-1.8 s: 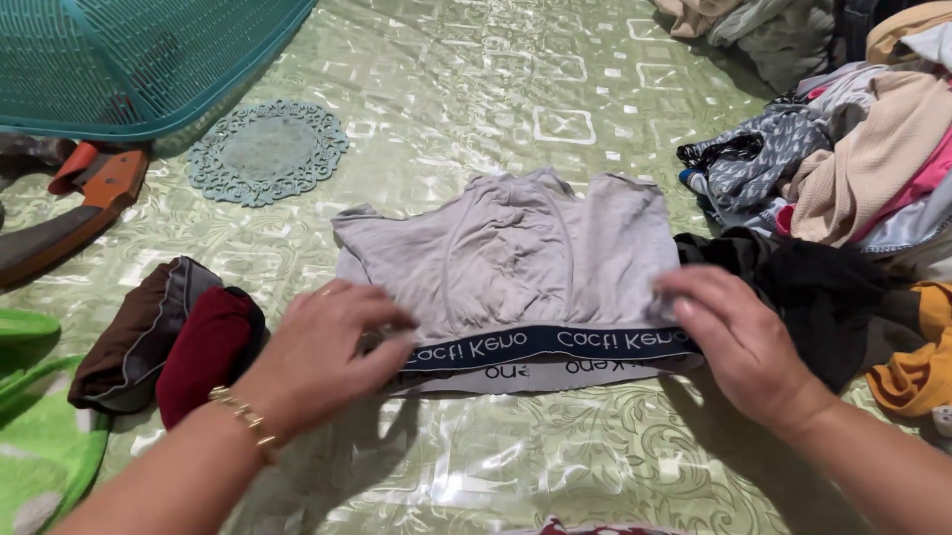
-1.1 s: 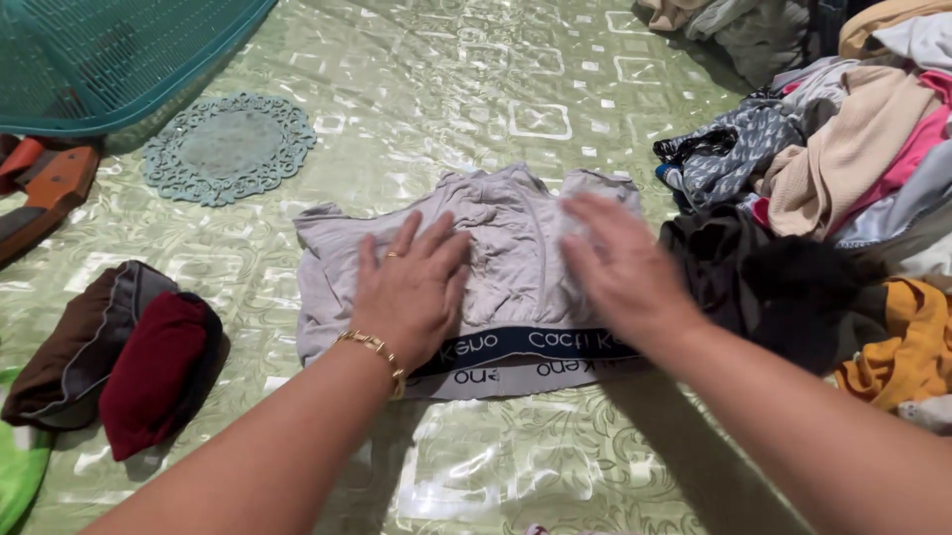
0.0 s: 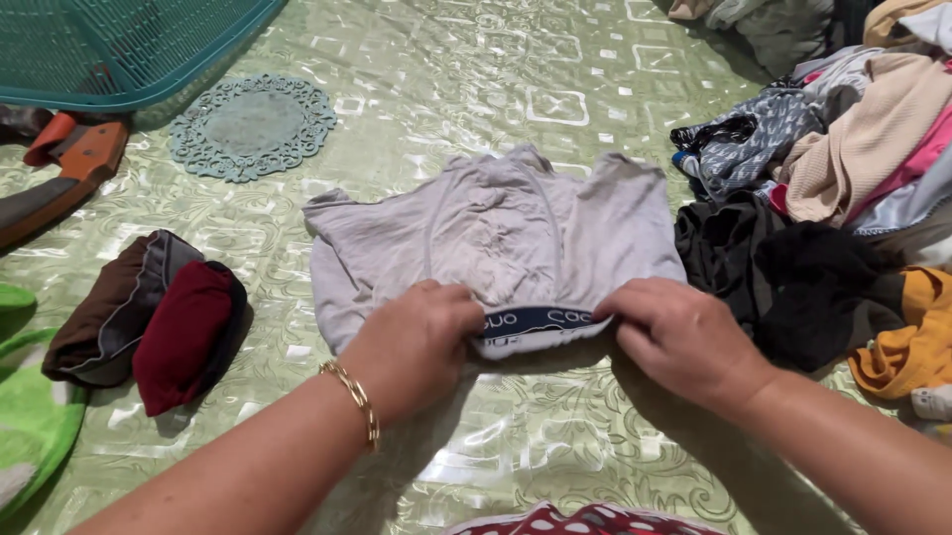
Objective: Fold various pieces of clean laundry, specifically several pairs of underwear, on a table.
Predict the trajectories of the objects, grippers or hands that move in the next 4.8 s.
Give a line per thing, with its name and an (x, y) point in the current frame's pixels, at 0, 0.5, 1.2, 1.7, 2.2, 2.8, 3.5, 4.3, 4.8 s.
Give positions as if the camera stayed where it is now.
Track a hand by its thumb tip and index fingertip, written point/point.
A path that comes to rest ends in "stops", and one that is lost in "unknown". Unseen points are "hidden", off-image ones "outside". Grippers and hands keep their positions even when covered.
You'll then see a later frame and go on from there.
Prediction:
light grey boxer briefs with navy waistband: (498, 260) (504, 256) (518, 271) (530, 292) (517, 297) (522, 299) (540, 361) (581, 338) (598, 333)
left hand: (464, 348)/(471, 334) (434, 316)/(477, 274) (491, 346)/(496, 325) (467, 305)/(449, 307) (523, 381)/(520, 341) (491, 326)/(492, 317) (494, 347)/(471, 322) (536, 319)/(544, 308) (556, 325)/(545, 305)
right hand: (623, 328)/(605, 306) (651, 308)/(638, 290) (615, 338)/(611, 314) (645, 325)/(658, 308) (582, 349)/(573, 318) (558, 307)/(553, 298) (537, 324)/(577, 336) (568, 313)/(572, 326) (659, 277)/(654, 276)

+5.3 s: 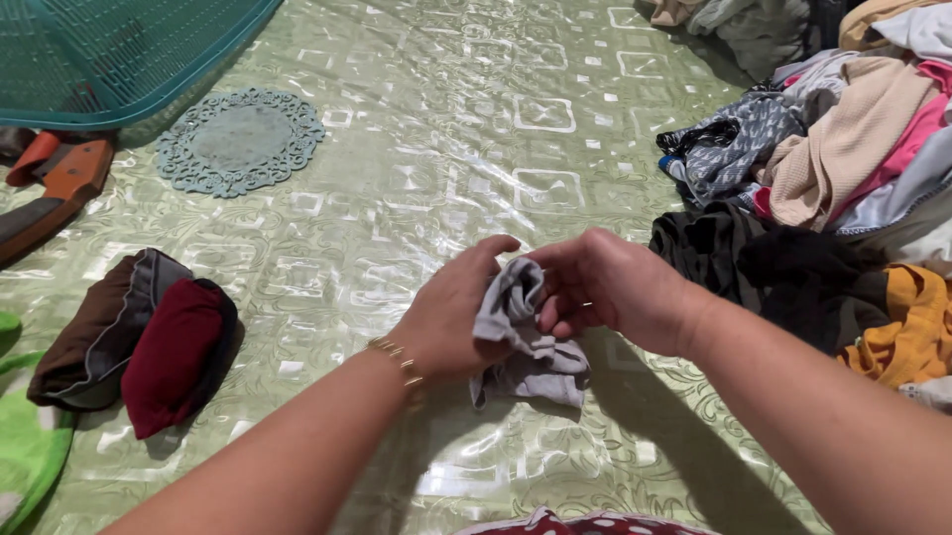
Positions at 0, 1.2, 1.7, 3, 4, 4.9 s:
light grey boxer briefs with navy waistband: (527, 334) (508, 288) (499, 296) (547, 285) (552, 309) (542, 239)
left hand: (521, 334)/(512, 245) (472, 235)/(464, 241) (483, 269)/(488, 275) (541, 298)/(526, 276) (518, 263)/(506, 265) (487, 256)/(513, 258)
right hand: (563, 245)/(520, 273) (537, 283)/(532, 271) (519, 284)/(516, 270) (557, 266)/(558, 280) (543, 257)/(540, 291) (564, 265)/(549, 238)

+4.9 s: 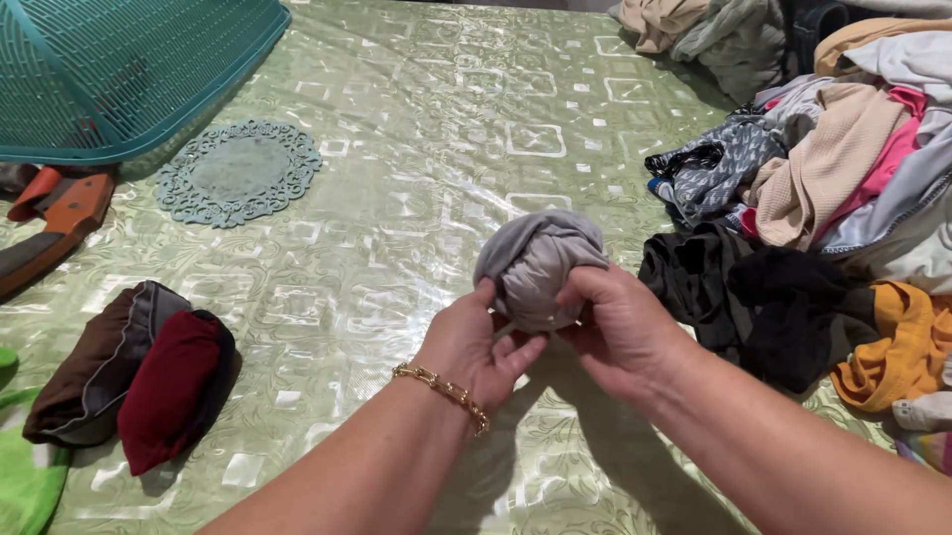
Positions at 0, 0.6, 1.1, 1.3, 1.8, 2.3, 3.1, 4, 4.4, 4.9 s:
light grey boxer briefs with navy waistband: (540, 267) (565, 253) (507, 268) (530, 246) (549, 288) (595, 281) (549, 263) (550, 285) (416, 305) (274, 327)
rolled brown underwear with grey waistband: (103, 363) (103, 363) (103, 363) (103, 363) (103, 363) (103, 363) (103, 363) (103, 363) (103, 363) (188, 310)
left hand: (485, 285)/(512, 286) (530, 260)/(555, 297) (468, 230)/(497, 224) (516, 215)/(495, 202) (487, 264)/(467, 254) (516, 243)/(563, 251) (517, 196)/(523, 205) (455, 279)/(486, 282) (381, 271)/(382, 289) (231, 309)/(169, 271)
right hand: (563, 293)/(547, 267) (592, 284)/(580, 219) (531, 302)/(497, 251) (561, 248)/(533, 244) (603, 251)/(559, 220) (629, 210)/(591, 188) (584, 239)/(589, 222) (587, 202)/(549, 221) (459, 274)/(431, 272) (285, 326)/(294, 280)

